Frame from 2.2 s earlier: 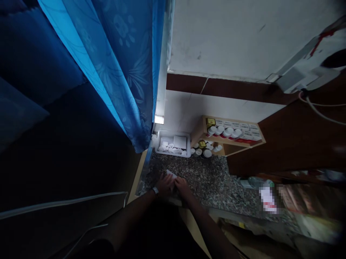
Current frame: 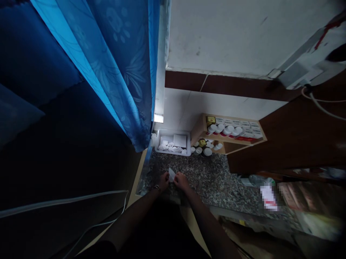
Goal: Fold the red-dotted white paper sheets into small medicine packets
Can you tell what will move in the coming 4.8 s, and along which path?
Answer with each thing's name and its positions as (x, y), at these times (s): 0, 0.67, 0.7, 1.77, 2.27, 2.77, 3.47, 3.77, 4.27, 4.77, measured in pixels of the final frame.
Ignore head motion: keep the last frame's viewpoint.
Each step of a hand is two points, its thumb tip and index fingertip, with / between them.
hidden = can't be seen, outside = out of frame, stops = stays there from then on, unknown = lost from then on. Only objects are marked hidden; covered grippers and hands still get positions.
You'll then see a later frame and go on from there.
right hand: (175, 181)/(175, 180) (175, 180)/(174, 180) (175, 180)/(174, 179) (173, 189)/(175, 179) (173, 186)/(172, 177) (174, 187)/(173, 178) (172, 187)/(171, 177) (172, 186)/(172, 178) (172, 187)/(172, 179) (169, 184)/(171, 174)

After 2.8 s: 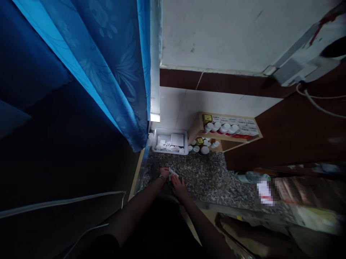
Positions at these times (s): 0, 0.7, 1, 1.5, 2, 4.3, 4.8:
right hand: (172, 186)/(171, 178) (170, 186)/(169, 177) (170, 186)/(170, 178) (170, 187)/(170, 179) (167, 184)/(169, 174) (176, 177)/(172, 173) (173, 180)/(170, 179)

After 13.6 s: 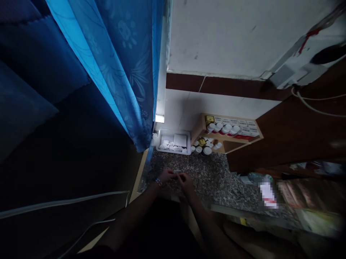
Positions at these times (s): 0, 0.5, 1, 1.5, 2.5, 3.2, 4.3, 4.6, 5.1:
small folded white paper: (177, 173) (176, 176) (176, 177) (176, 176) (177, 174) (177, 169) (176, 169) (177, 169) (177, 162)
left hand: (179, 176)/(177, 177) (179, 180)/(174, 181) (173, 182)/(176, 180) (176, 179)/(174, 181) (175, 175)/(176, 178) (177, 172)/(176, 173) (176, 163)/(175, 168) (177, 165)/(176, 166) (171, 160)/(172, 162)
right hand: (178, 175)/(177, 177) (177, 179)/(179, 179) (178, 181)/(178, 182) (177, 181)/(176, 182) (178, 177)/(178, 180) (178, 173)/(178, 176) (179, 165)/(177, 169) (180, 165)/(178, 168) (179, 160)/(180, 161)

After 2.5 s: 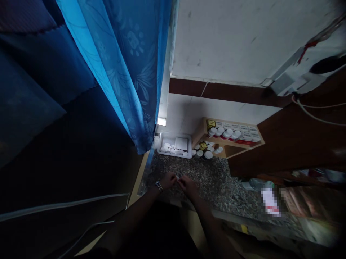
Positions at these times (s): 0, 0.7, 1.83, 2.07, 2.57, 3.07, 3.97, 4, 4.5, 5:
small folded white paper: (177, 178) (177, 173) (176, 172) (177, 173) (177, 165) (173, 147) hidden hidden hidden hidden
left hand: (175, 179)/(176, 181) (178, 175)/(176, 177) (176, 166)/(175, 171) (177, 169)/(176, 170) (171, 163)/(172, 165) (164, 168)/(166, 170) (171, 190)/(166, 171) stops
right hand: (178, 181)/(179, 184) (178, 176)/(178, 179) (180, 168)/(178, 172) (181, 168)/(178, 172) (180, 164)/(180, 164) (175, 149)/(174, 148) (180, 184)/(184, 174) stops

